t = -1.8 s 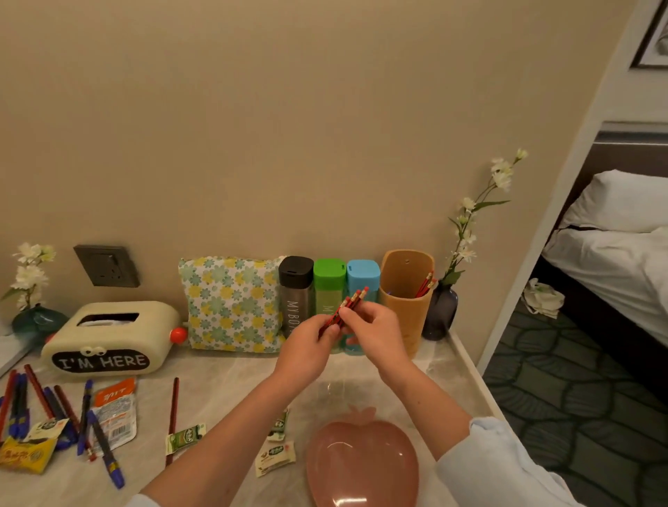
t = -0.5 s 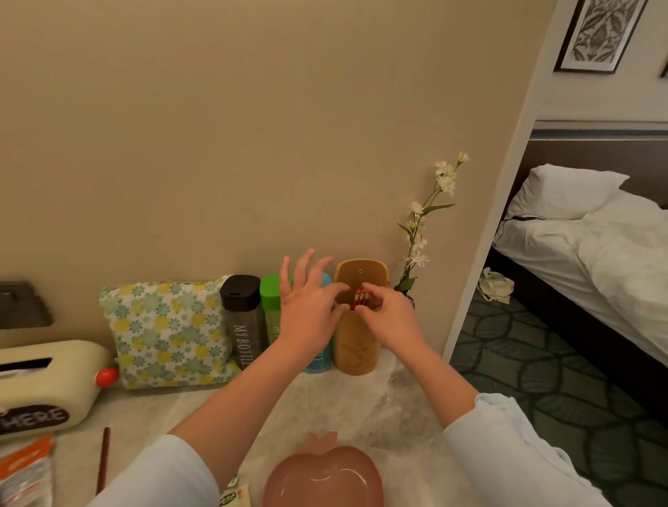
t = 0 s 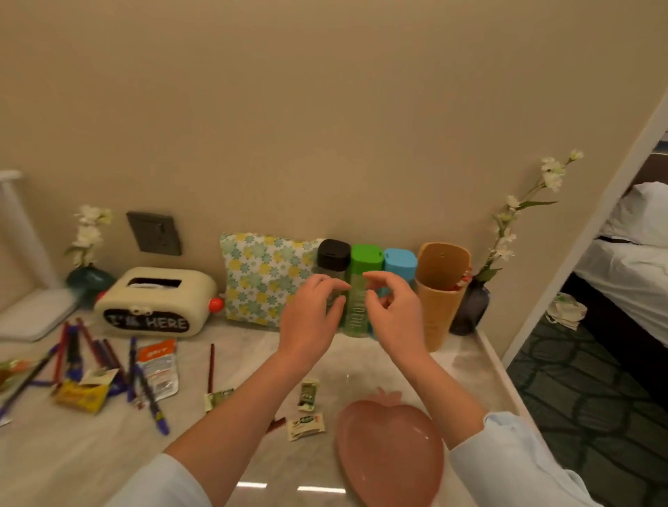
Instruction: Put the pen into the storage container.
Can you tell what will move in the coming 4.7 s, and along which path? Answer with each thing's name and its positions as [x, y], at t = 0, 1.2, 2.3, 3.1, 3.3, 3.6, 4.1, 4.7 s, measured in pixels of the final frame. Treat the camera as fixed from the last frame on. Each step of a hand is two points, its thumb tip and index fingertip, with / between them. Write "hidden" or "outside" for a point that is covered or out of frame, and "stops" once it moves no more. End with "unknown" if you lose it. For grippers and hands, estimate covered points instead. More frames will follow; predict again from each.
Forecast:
red pencil: [211, 371] [208, 397] [137, 345] [136, 355] [121, 358] [114, 362] [124, 338] [326, 288]
blue pen: [151, 399] [130, 392] [104, 375] [111, 363] [98, 365] [93, 370] [93, 353] [306, 326]
blue pen: [132, 368] [132, 368] [132, 368] [132, 368] [132, 360] [133, 347] [134, 324] [318, 269]
left hand: [342, 297]/[347, 287] [155, 404]/[123, 372] [128, 361]/[135, 367] [84, 370]/[105, 352] [87, 370]/[105, 350] [87, 378]/[110, 360] [124, 331]/[135, 343] [315, 293]/[324, 290]
right hand: [369, 291]/[362, 274] [203, 381]/[206, 362] [146, 370]/[129, 353] [122, 387]/[133, 377] [115, 389]/[125, 384] [105, 384]/[119, 390] [123, 365]/[117, 372] [319, 302]/[306, 307]

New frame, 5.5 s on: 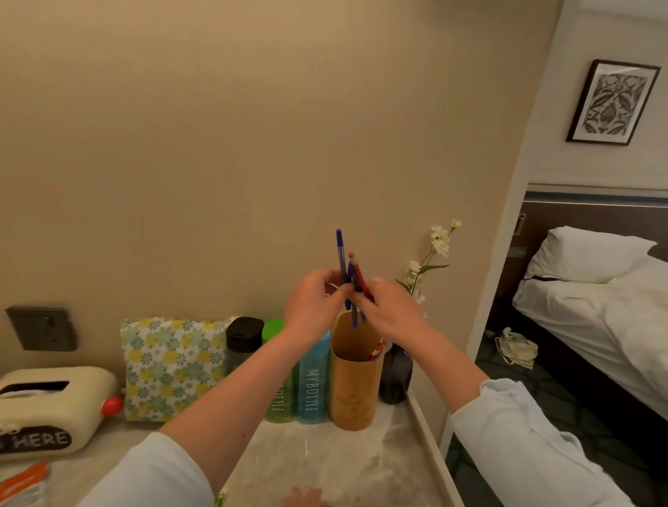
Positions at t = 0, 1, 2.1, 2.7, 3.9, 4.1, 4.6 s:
left hand: [351, 282]/[354, 281] [298, 349]/[302, 331] outside outside outside outside outside
right hand: [346, 287]/[351, 307] [314, 347]/[313, 323] outside outside outside outside outside

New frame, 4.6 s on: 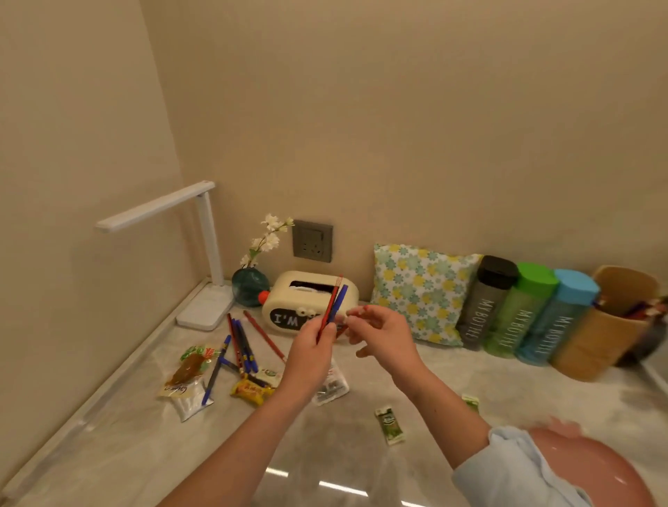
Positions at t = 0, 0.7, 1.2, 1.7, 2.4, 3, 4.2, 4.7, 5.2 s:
blue pen: [335, 310] [639, 278] outside hidden hidden hidden hidden hidden hidden
red pencil: [326, 317] [628, 268] [662, 268] hidden hidden hidden hidden hidden hidden
red pencil: [342, 329] [622, 288] [663, 275] hidden hidden hidden hidden hidden hidden
red pencil: [265, 337] [265, 337] [265, 337] [265, 337] [265, 337] [265, 337] [271, 349] [287, 315] [435, 318]
blue pen: [216, 370] [216, 370] [216, 370] [216, 370] [216, 370] [216, 370] [246, 373] stops
blue pen: [246, 346] [246, 346] [246, 346] [246, 346] [246, 346] [246, 346] [261, 340] [287, 306] [440, 293]
left hand: [334, 319]/[345, 312] [629, 280]/[632, 294] outside/[651, 269] [641, 313]/[628, 284] [418, 311]/[418, 305] [226, 369]/[226, 344] [250, 357]/[240, 341] [278, 305]/[281, 302] [420, 307]/[422, 295]
right hand: [350, 319]/[346, 318] [643, 250]/[641, 248] outside [646, 296]/[641, 278] [445, 305]/[440, 301] [257, 359]/[260, 340] [260, 352]/[261, 353] [282, 318]/[274, 330] [439, 301]/[435, 306]

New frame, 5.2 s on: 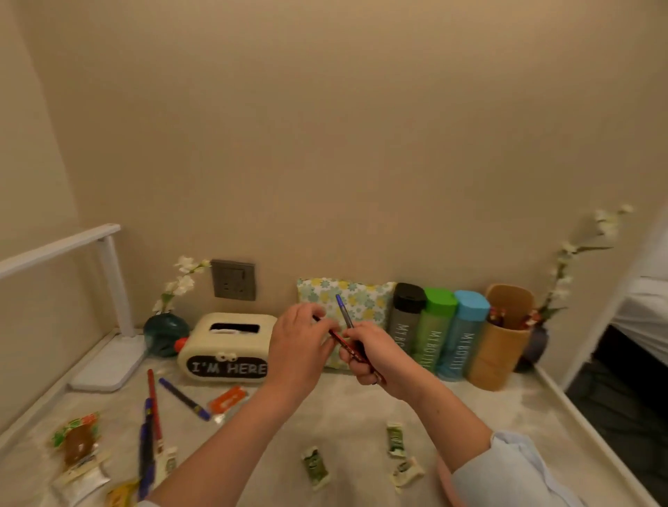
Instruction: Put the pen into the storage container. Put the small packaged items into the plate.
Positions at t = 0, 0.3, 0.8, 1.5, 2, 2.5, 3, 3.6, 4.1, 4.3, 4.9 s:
red pencil: [350, 349] [436, 343] [493, 263] hidden hidden hidden hidden hidden hidden hidden hidden
blue pen: [350, 324] [466, 308] [555, 262] hidden hidden hidden hidden hidden hidden hidden hidden
green candy packet: [396, 440] [396, 440] [396, 440] [396, 440] [396, 440] [396, 451] [458, 431] [466, 463] [447, 462] stops
cream and green candy packet: [407, 473] [407, 473] [407, 473] [407, 473] [407, 473] [399, 475] [444, 461] [453, 491] [433, 482] stops
green candy packet: [315, 467] [315, 467] [315, 467] [315, 467] [315, 467] [315, 467] [315, 467] [315, 467] [315, 467] [313, 462] [266, 401]
left hand: [333, 340]/[334, 328] [435, 341]/[432, 332] [528, 272]/[528, 270] [508, 308]/[505, 286] [412, 419]/[407, 394] [415, 483]/[398, 450] [455, 465]/[462, 455] [426, 484]/[442, 453] [320, 467]/[325, 439] [281, 468]/[282, 438] [237, 434]/[227, 402]
right hand: [348, 332]/[345, 338] [460, 308]/[451, 311] [549, 261]/[546, 263] [528, 311]/[516, 292] [436, 436]/[419, 419] [404, 449]/[387, 439] [469, 432]/[463, 424] [465, 459]/[452, 447] [342, 456]/[334, 434] [307, 468]/[311, 432] [259, 409]/[260, 422]

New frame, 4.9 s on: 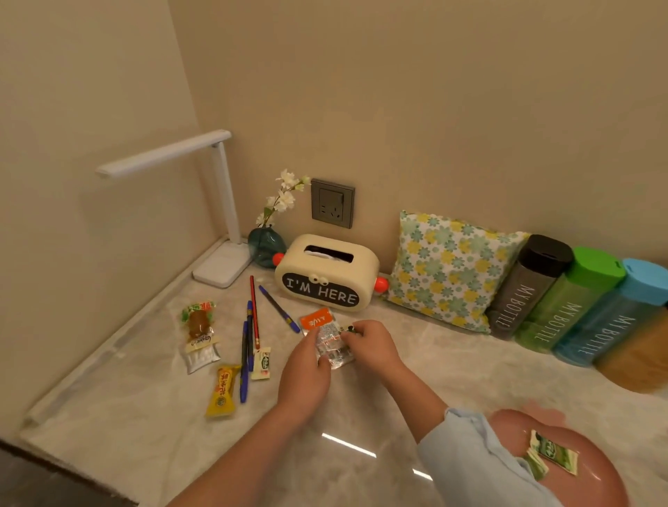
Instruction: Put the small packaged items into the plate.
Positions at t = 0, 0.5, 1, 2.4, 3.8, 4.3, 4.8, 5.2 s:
blue pen: [249, 335] [249, 335] [249, 335] [249, 335] [253, 317] [246, 297] [310, 256] [425, 259]
blue pen: [279, 308] [279, 308] [279, 308] [279, 308] [273, 302] [279, 299] [321, 286] [444, 269]
blue pen: [244, 362] [244, 362] [244, 362] [244, 362] [245, 374] [242, 356] [291, 317] [386, 341]
red pencil: [255, 313] [255, 313] [255, 313] [255, 313] [266, 299] [270, 290] [288, 289] [426, 286]
green candy packet: [354, 330] [396, 335] [585, 454] [559, 479] stops
orange and silver snack packet: [327, 337] [389, 357] [573, 477] [589, 482] stops
left hand: [323, 352]/[317, 321] [362, 355]/[370, 324] [538, 462]/[569, 431] [343, 396]/[356, 365] [260, 322]/[244, 325] [247, 298]/[247, 306] [310, 274]/[311, 281] [419, 276]/[418, 293]
right hand: [345, 336]/[346, 348] [391, 336]/[383, 339] [582, 440]/[607, 424] [377, 364]/[371, 350] [265, 318]/[279, 309] [278, 308]/[282, 312] [314, 291]/[313, 285] [432, 271]/[427, 275]

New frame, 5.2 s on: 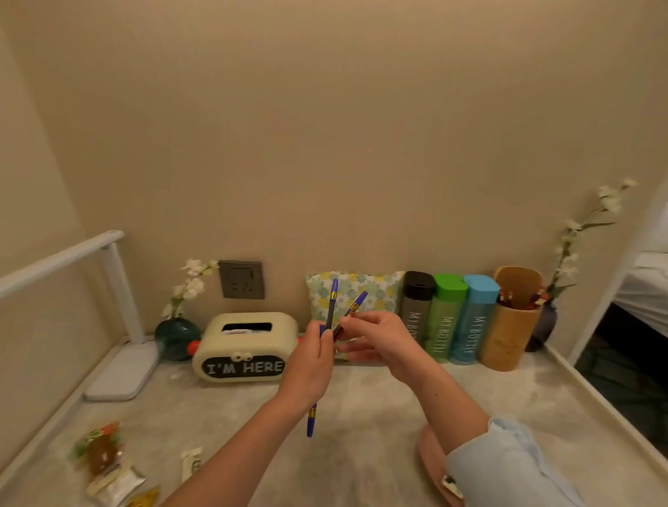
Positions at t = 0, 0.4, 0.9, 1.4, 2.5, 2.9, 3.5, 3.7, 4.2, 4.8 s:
blue pen: [331, 312] [511, 254] [591, 203] [563, 210] hidden hidden hidden hidden hidden hidden
blue pen: [348, 316] [515, 262] [597, 208] [568, 220] hidden hidden hidden hidden hidden hidden
blue pen: [315, 395] [505, 291] [590, 229] [568, 239] hidden hidden hidden hidden hidden hidden
red pencil: [336, 335] [509, 320] [596, 242] [570, 252] hidden hidden hidden hidden hidden hidden
yellow snack packet: [144, 499] [144, 499] [144, 499] [144, 499] [144, 499] [144, 499] [144, 499] [144, 499] outside [285, 416]
cream and green candy packet: [191, 463] [191, 463] [191, 463] [191, 463] [191, 463] [191, 463] [191, 463] [192, 462] [183, 462] [318, 392]
left hand: [330, 328]/[332, 343] [497, 282]/[504, 296] [574, 226]/[578, 236] [553, 236]/[539, 246] [489, 272]/[489, 269] [348, 309]/[348, 303] [155, 445]/[155, 426] [168, 484]/[150, 464] outside/[127, 473] [296, 415]/[292, 390]
right hand: [338, 320]/[335, 325] [496, 265]/[495, 277] [583, 208]/[576, 217] [556, 222]/[557, 234] [510, 289]/[498, 272] [380, 320]/[366, 307] [190, 439]/[181, 417] [178, 468]/[184, 433] [177, 473]/[178, 446] [320, 392]/[320, 397]

